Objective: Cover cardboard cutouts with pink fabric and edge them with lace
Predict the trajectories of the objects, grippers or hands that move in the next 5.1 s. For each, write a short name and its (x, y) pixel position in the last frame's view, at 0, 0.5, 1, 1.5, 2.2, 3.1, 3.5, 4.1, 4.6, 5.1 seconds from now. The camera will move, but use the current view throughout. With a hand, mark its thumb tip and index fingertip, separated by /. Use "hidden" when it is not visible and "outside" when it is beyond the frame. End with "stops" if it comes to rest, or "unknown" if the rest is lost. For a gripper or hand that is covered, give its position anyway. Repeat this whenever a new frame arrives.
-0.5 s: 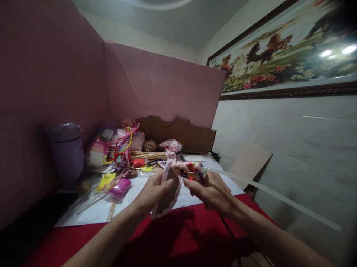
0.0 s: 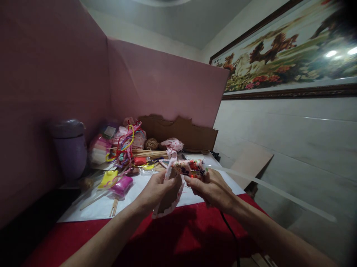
right hand: (185, 176)/(196, 192) (184, 176)/(196, 192) (186, 176)/(197, 191) (186, 175)/(197, 189) (189, 174)/(195, 185) (186, 173)/(196, 185) (188, 175)/(196, 186) (190, 177)/(201, 190) stops

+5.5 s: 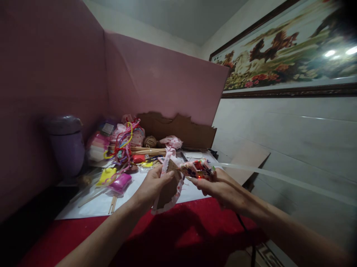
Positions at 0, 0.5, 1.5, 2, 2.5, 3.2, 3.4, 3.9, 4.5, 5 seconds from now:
left hand: (177, 172)/(178, 170) (176, 171)/(177, 169) (176, 172)/(177, 171) (178, 174)/(180, 172) (176, 171)/(177, 170) (177, 172)/(177, 171) (177, 172)/(177, 171) (176, 172)/(178, 171) (176, 172)/(176, 171) (184, 179)/(187, 178)
right hand: (192, 178)/(202, 189) (191, 179)/(200, 189) (192, 177)/(203, 187) (191, 174)/(196, 183) (195, 179)/(208, 189) (195, 180)/(207, 190) (193, 181)/(205, 190) (194, 182)/(204, 190) (195, 182)/(207, 190) (192, 173)/(202, 186)

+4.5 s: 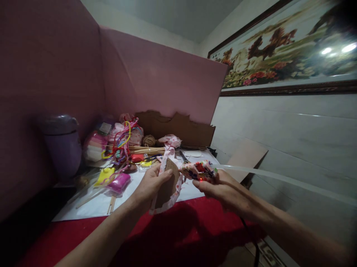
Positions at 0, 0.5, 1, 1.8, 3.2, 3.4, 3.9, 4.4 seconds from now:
half-round cardboard piece with pink fabric: (167, 186) (172, 192) (171, 192) (171, 192) (168, 187) (167, 186) (168, 174) (155, 162)
floral-patterned hot glue gun: (202, 171) (200, 164) (197, 164) (198, 164) (218, 170) (216, 175) (223, 179) (223, 179)
left hand: (175, 171)/(175, 170) (183, 178)/(186, 177) (183, 179)/(186, 180) (182, 179)/(186, 179) (177, 172)/(177, 172) (176, 173)/(176, 171) (171, 164)/(170, 159) (160, 156)/(158, 152)
right hand: (194, 181)/(206, 189) (191, 172)/(201, 185) (190, 172)/(197, 185) (190, 172)/(200, 185) (217, 173)/(217, 173) (220, 178)/(221, 178) (182, 157)/(179, 161) (171, 147)/(168, 158)

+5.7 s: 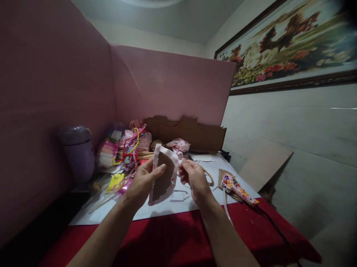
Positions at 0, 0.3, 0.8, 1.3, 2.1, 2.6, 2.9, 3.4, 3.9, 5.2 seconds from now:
half-round cardboard piece with pink fabric: (165, 175) (167, 177) (163, 178) (162, 180) (161, 176) (163, 184) (160, 183) (159, 185) (160, 186) (165, 183)
left hand: (167, 167)/(168, 160) (170, 171)/(173, 163) (168, 168)/(171, 162) (170, 168)/(171, 164) (162, 161)/(165, 158) (170, 170)/(171, 173) (168, 170)/(169, 173) (169, 170)/(168, 176) (171, 169)/(169, 176) (164, 163)/(167, 163)
right hand: (180, 160)/(179, 170) (172, 166)/(173, 175) (177, 163)/(173, 174) (170, 167)/(173, 179) (170, 168)/(172, 177) (176, 165)/(176, 175) (175, 164)/(174, 174) (172, 166)/(171, 177) (170, 168)/(170, 179) (172, 164)/(173, 173)

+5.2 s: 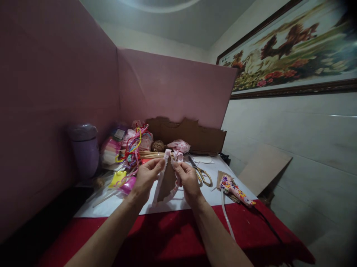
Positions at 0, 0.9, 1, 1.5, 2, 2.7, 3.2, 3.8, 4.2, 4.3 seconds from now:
half-round cardboard piece with pink fabric: (166, 180) (166, 185) (165, 185) (163, 186) (165, 187) (163, 186) (164, 188) stops
left hand: (166, 161)/(168, 161) (164, 161)/(167, 163) (163, 160)/(165, 164) (164, 164)/(163, 164) (168, 164)/(169, 165) (165, 160)/(168, 164) (172, 172)/(171, 175) (173, 171)/(173, 175) (175, 174)/(173, 183) (176, 174)/(172, 183)
right hand: (174, 162)/(175, 171) (167, 170)/(168, 170) (167, 171)/(167, 171) (166, 169)/(167, 167) (170, 167)/(170, 170) (171, 164)/(171, 168) (174, 163)/(173, 168) (174, 167)/(172, 168) stops

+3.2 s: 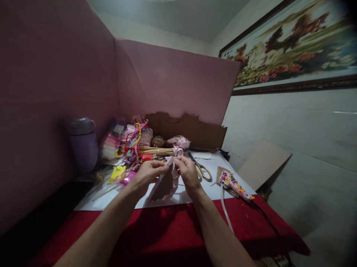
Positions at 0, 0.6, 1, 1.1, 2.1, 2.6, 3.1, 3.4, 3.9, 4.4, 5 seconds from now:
half-round cardboard piece with pink fabric: (163, 183) (163, 184) (163, 184) (163, 184) (165, 181) (165, 183) (167, 182) (167, 180) (164, 176) (170, 177) (173, 176)
left hand: (171, 167)/(170, 170) (173, 166)/(172, 171) (175, 169)/(172, 178) (175, 169)/(172, 178) (176, 168)/(174, 175) (176, 169)/(173, 179) (177, 170)/(174, 177) (175, 165)/(174, 172) (170, 161)/(172, 167) (163, 157)/(161, 160) (157, 156)/(153, 164)
right hand: (174, 158)/(172, 163) (173, 162)/(172, 163) (175, 160)/(174, 162) (176, 161)/(174, 162) (183, 155)/(176, 156) (171, 163)/(171, 164) (173, 159)/(172, 162) (179, 156)/(176, 161) (180, 155)/(172, 161) (177, 158)/(176, 159) (179, 157)/(178, 159)

